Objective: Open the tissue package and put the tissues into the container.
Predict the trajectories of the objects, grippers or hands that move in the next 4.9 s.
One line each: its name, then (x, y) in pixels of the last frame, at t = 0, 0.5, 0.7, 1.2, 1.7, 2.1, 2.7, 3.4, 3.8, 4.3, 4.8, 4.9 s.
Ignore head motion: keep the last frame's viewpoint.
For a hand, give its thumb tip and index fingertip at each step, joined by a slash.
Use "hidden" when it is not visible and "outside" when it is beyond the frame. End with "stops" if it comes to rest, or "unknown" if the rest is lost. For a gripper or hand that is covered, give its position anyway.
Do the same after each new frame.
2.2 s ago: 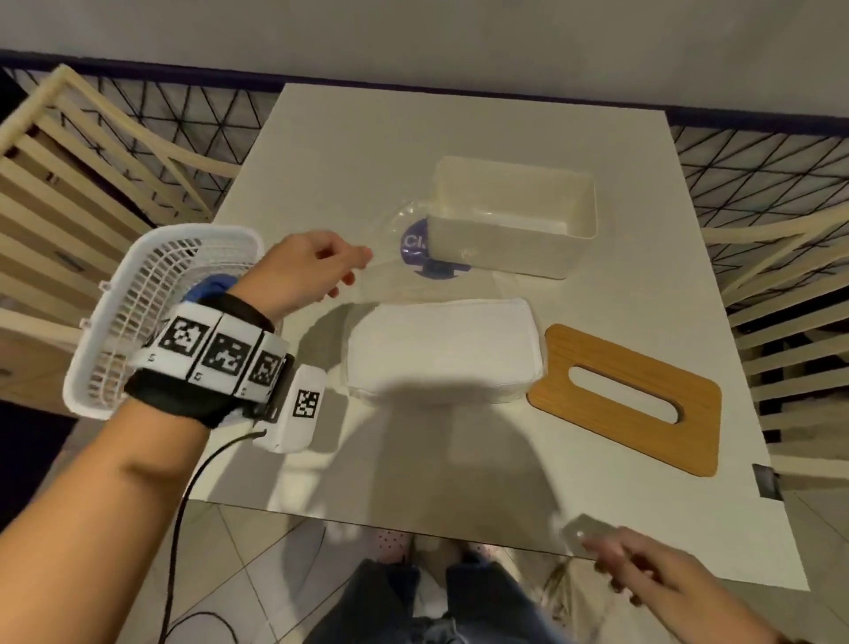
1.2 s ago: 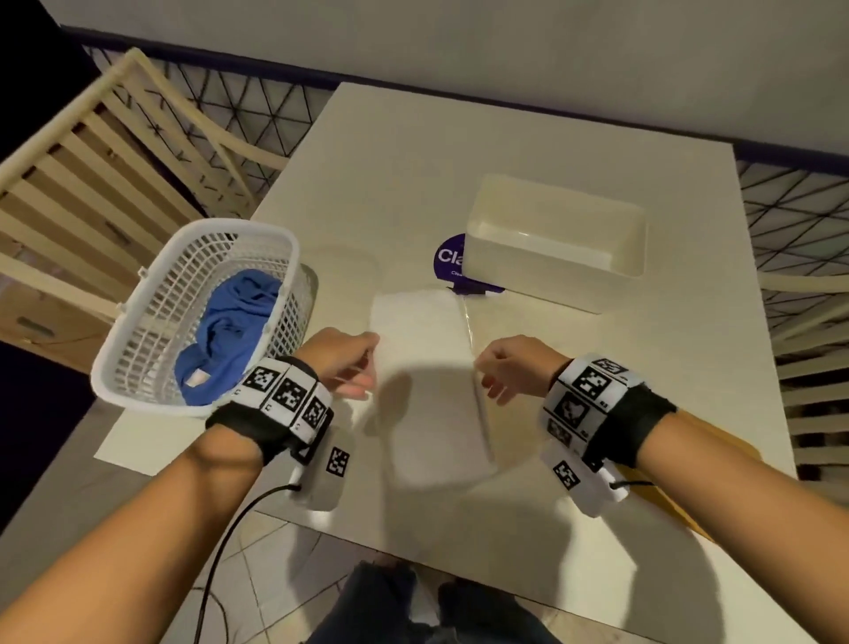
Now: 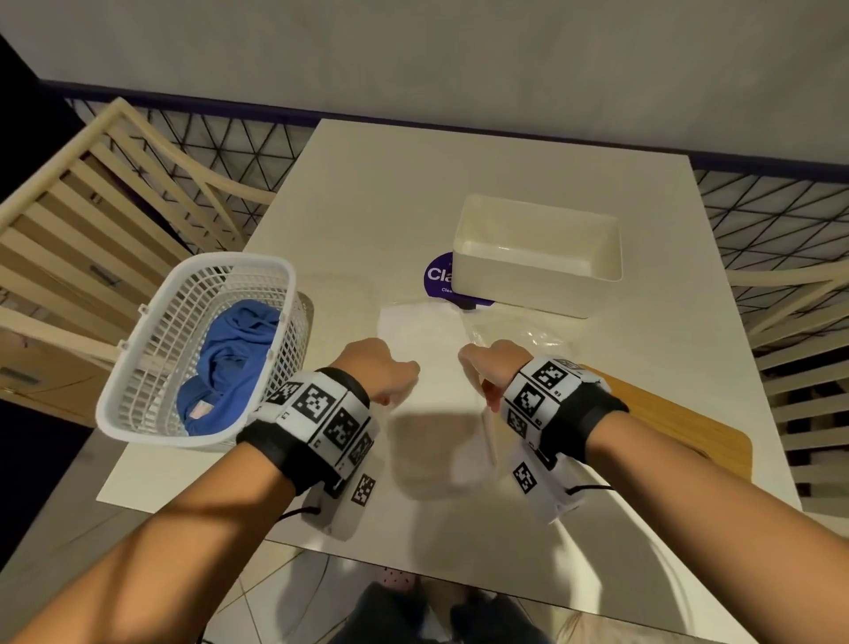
white tissue stack: (434, 396) (432, 397) (433, 396) (437, 394) (436, 392) (442, 389) (439, 386) (432, 387) (432, 385) (453, 195) (546, 151) (562, 164)
left hand: (405, 369)/(396, 392) (413, 359)/(392, 378) (418, 352)/(390, 372) (424, 337)/(415, 363) (432, 322)/(410, 360) (444, 335)/(433, 350) (430, 360)/(434, 323) (447, 314)/(428, 292) (450, 327)/(444, 317) (440, 91)/(423, 121) (503, 99)/(482, 140) (520, 116)/(480, 168)
right hand: (467, 366)/(476, 387) (456, 352)/(474, 375) (450, 346)/(471, 376) (439, 345)/(457, 363) (455, 351)/(470, 374) (473, 326)/(480, 364) (488, 275)/(461, 328) (433, 375)/(443, 333) (434, 389)/(454, 341) (624, 183)/(512, 237) (603, 129)/(596, 145) (621, 155)/(612, 157)

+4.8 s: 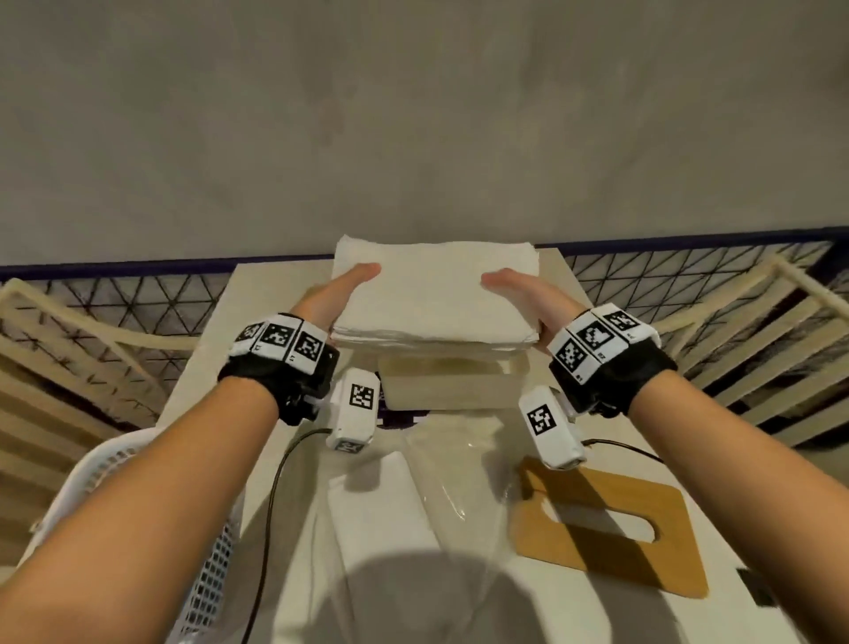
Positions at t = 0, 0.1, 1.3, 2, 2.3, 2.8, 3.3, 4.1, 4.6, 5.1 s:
white tissue stack: (436, 292) (453, 296) (454, 354) (456, 358) stops
white tissue stack: (391, 551) (391, 551) (391, 551) (391, 551) (391, 551) (391, 551) (390, 559) (389, 554) (376, 552) (328, 443)
left hand: (391, 262)/(384, 286) (409, 268)/(389, 303) (415, 355)/(409, 365) (426, 350)/(413, 376) (400, 379)/(404, 389) (372, 534)/(361, 540) (366, 526)/(366, 537) (366, 504)/(378, 498) (385, 506)/(388, 491) (302, 394)/(303, 385)
right hand: (475, 273)/(476, 277) (496, 284)/(492, 281) (485, 351)/(508, 345) (489, 364)/(486, 370) (459, 368)/(455, 365) (394, 523)/(399, 524) (395, 509)/(413, 519) (372, 513)/(384, 498) (362, 528)/(361, 501) (390, 520)/(383, 491)

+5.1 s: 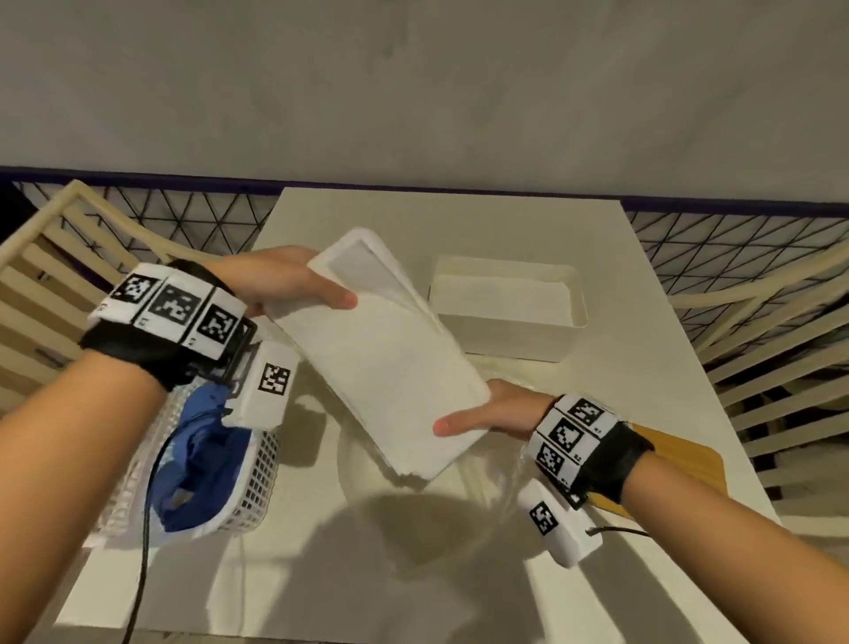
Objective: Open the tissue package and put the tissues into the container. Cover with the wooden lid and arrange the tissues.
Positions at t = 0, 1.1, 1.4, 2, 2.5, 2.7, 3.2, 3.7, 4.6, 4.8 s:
white tissue stack: (381, 355) (513, 285) (519, 282) (503, 286) stops
white rectangular container: (507, 309) (507, 309) (507, 309) (507, 309) (497, 311) (497, 310) (500, 318) (504, 335) (503, 342) (504, 344)
slotted wooden lid: (657, 467) (657, 467) (657, 467) (657, 467) (633, 468) (633, 472) (611, 273) (516, 289) stops
left hand: (360, 303)/(361, 296) (450, 293)/(436, 286) (468, 266)/(458, 247) (482, 311)/(456, 265) (457, 323)/(435, 299) (453, 322)/(430, 296) (455, 327)/(432, 300) (458, 339)/(437, 311) stops
right hand: (434, 435)/(426, 409) (561, 298)/(566, 271) (565, 274)/(559, 249) (588, 295)/(580, 283) (589, 509)/(597, 455) (589, 519)/(593, 474) (574, 302)/(574, 270) (481, 327)/(477, 301) (476, 334)/(481, 313) (476, 333)/(482, 314)

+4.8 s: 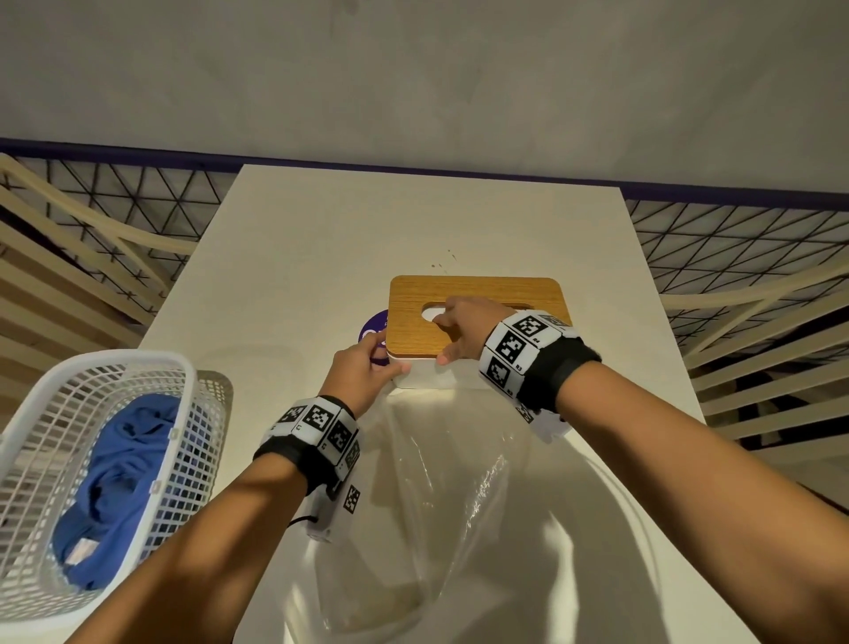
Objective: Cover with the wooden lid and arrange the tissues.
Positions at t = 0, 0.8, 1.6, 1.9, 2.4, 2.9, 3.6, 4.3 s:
white rectangular container: (470, 367) (463, 371) (481, 369) (481, 369) (474, 374) (491, 375) (517, 376) (509, 380)
slotted wooden lid: (479, 316) (479, 317) (477, 318) (476, 315) (471, 320) (468, 320) (464, 321) (463, 324)
left hand: (408, 362)/(393, 332) (406, 365)/(395, 340) (501, 340)/(450, 274) (502, 335)/(449, 273) (467, 307)/(447, 317) (461, 326)/(452, 338) (495, 336)/(489, 345) (494, 330)/(485, 346)
right hand: (435, 359)/(446, 333) (433, 357)/(432, 320) (545, 297)/(539, 273) (544, 295)/(538, 272) (540, 313)/(549, 313) (547, 317)/(535, 318) (540, 329)/(533, 329) (537, 321)/(521, 314)

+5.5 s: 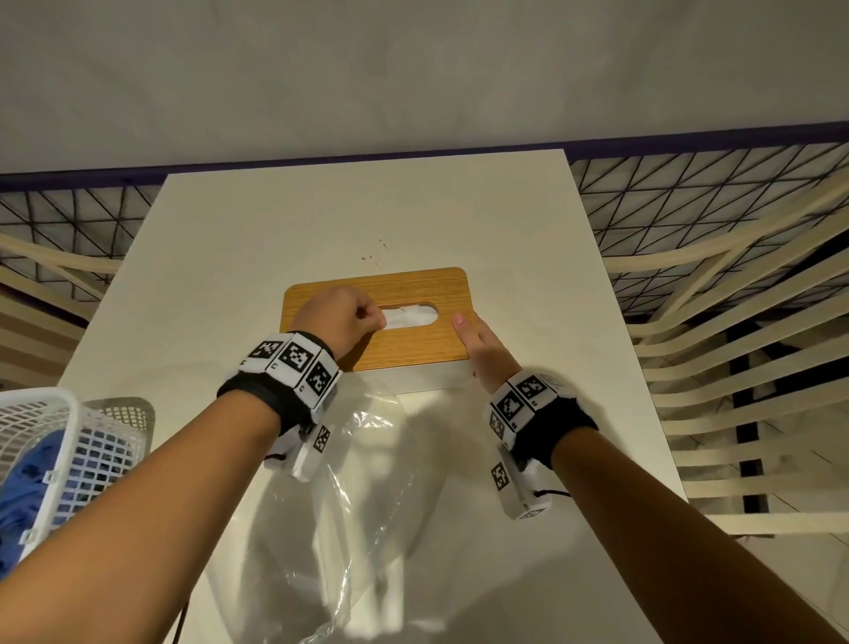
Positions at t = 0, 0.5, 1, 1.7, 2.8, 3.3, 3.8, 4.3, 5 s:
white tissue stack: (402, 317) (389, 313) (376, 310) (396, 312) (392, 319) (389, 321) (393, 319) (394, 309) (378, 308)
white rectangular container: (398, 377) (396, 378) (377, 379) stops
left hand: (385, 312)/(381, 318) (363, 290)/(365, 298) (356, 280)/(359, 283) (384, 310)/(372, 301) (369, 301)/(367, 328) (366, 314)/(372, 308) (374, 326)/(376, 321) (386, 316)/(376, 301) (336, 328)/(305, 327)
right hand: (459, 313)/(447, 302) (449, 317)/(473, 293) (383, 314)/(388, 298) (390, 297)/(389, 300) (401, 312)/(406, 322) (403, 314)/(393, 320) (391, 326)/(387, 303) (393, 314)/(398, 306) (410, 323)/(419, 301)

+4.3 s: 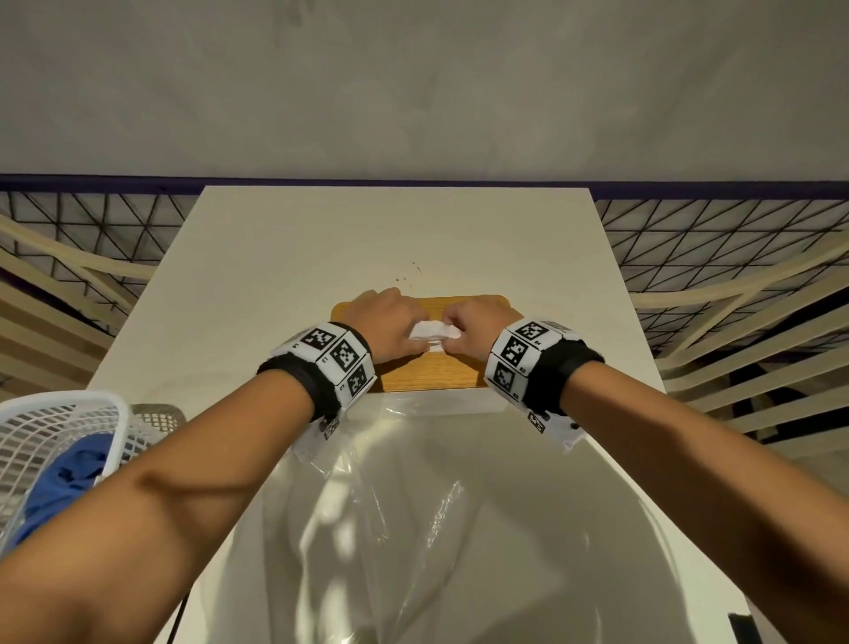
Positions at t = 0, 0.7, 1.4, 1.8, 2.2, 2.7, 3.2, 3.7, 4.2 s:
white tissue stack: (432, 332) (419, 330) (423, 323) (425, 323) (423, 315) (423, 315) (426, 324) stops
left hand: (435, 339)/(422, 323) (383, 347)/(356, 345) (372, 347)/(364, 335) (353, 318)/(351, 309) (452, 373)/(455, 336) (449, 372)/(444, 341) (360, 341)/(359, 336) (366, 335)/(357, 322) (352, 392)/(333, 336)
right hand: (440, 337)/(443, 329) (457, 347)/(464, 326) (477, 298)/(469, 290) (483, 321)/(494, 312) (449, 353)/(437, 328) (446, 353)/(434, 335) (494, 316)/(500, 311) (500, 322)/(503, 308) (490, 363)/(492, 336)

